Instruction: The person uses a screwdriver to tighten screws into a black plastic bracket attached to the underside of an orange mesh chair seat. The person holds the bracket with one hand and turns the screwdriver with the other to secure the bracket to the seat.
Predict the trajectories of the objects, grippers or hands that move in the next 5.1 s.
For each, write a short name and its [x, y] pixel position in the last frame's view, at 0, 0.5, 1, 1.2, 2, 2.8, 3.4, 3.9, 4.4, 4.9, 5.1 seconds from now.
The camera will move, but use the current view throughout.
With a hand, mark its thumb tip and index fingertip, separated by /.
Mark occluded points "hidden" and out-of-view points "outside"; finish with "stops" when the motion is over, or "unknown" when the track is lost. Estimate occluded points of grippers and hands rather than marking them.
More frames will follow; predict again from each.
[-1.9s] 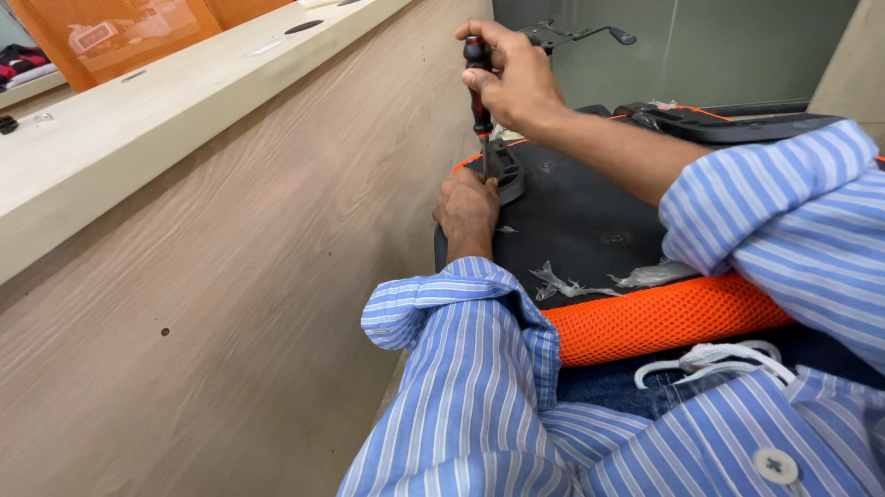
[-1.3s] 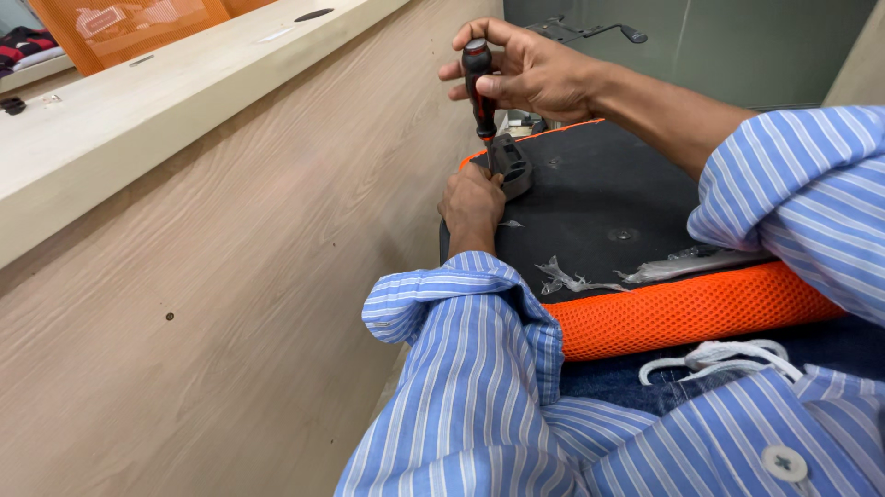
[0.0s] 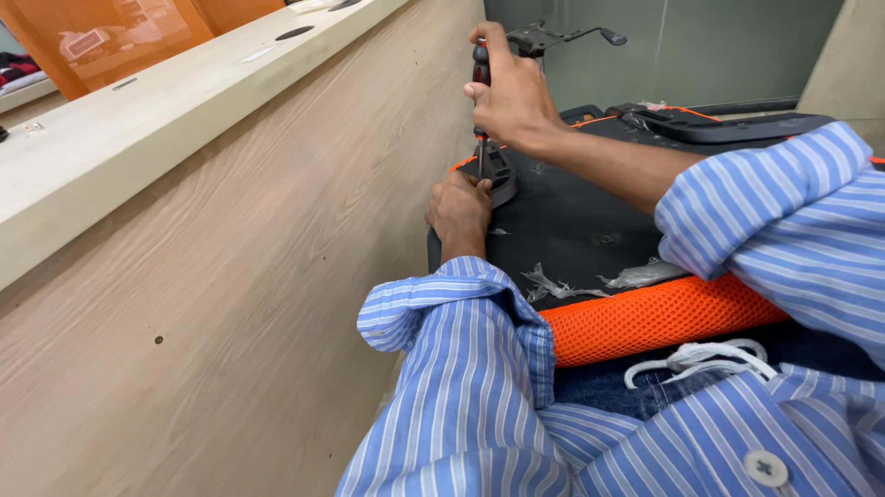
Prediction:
red and black screwdriver: [481, 105] [472, 113] [470, 104] [468, 105] [481, 119] [476, 121] [476, 125] [474, 110] [481, 101] [485, 106] [477, 109]
right hand: [469, 89]/[474, 37] [463, 95]/[451, 65] [451, 84]/[459, 49] [451, 92]/[446, 57] [471, 100]/[482, 81] [443, 104]/[475, 84] [449, 89]/[476, 83] [441, 64]/[429, 42] [442, 42]/[464, 65] [447, 49]/[442, 70] [434, 52]/[447, 74]

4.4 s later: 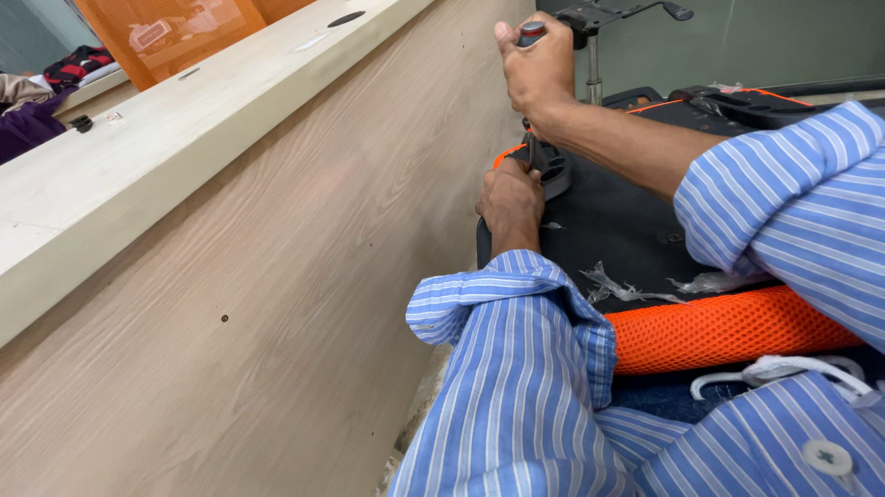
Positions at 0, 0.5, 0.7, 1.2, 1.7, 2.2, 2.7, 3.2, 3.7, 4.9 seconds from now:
red and black screwdriver: [532, 86] [539, 91] [530, 94] [535, 98] [578, 98] [616, 97] [629, 98] [677, 53] [705, 108] [700, 116]
orange mesh chair seat with black brackets: [675, 237] [692, 234] [692, 229] [687, 227] [704, 214] [702, 209] [697, 208] [722, 204] [726, 204] [738, 208]
left hand: [537, 173]/[530, 171] [537, 171]/[531, 170] [538, 175]/[532, 172] [536, 171]/[530, 166] [549, 185]/[522, 170] [551, 188]/[522, 171] [551, 187]/[523, 174] [639, 245]/[621, 251] [644, 243]/[620, 240] [601, 272]/[607, 275]
right hand: [495, 24]/[517, 48] [503, 31]/[496, 53] [489, 35]/[500, 57] [499, 43]/[518, 63] [595, 29]/[601, 48] [642, 121]/[649, 112] [657, 119]/[660, 113] [694, 61]/[677, 79] [679, 145]/[680, 107] [668, 171]/[669, 122]

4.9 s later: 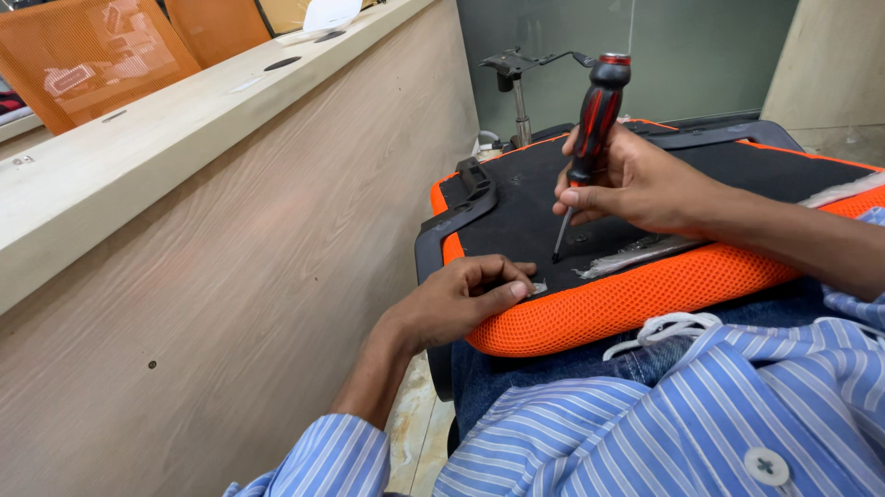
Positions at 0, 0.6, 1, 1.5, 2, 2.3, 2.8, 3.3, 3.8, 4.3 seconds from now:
red and black screwdriver: [586, 149] [599, 149] [622, 134] [677, 76] [683, 61] [656, 97] [606, 197] stops
left hand: [525, 289]/[534, 291] [526, 231]/[514, 254] [541, 196]/[516, 257] [454, 92]/[490, 155] [454, 42]/[491, 115] [508, 111]/[526, 187] [563, 211]/[553, 217] [565, 215]/[553, 224] [570, 217]/[555, 230] [574, 216]/[556, 224]
right hand: [568, 196]/[565, 155] [576, 156]/[582, 150] [611, 108]/[608, 141] outside/[694, 105] outside/[703, 79] [673, 40]/[671, 120] [588, 222]/[613, 221] [587, 227]/[616, 227] stops

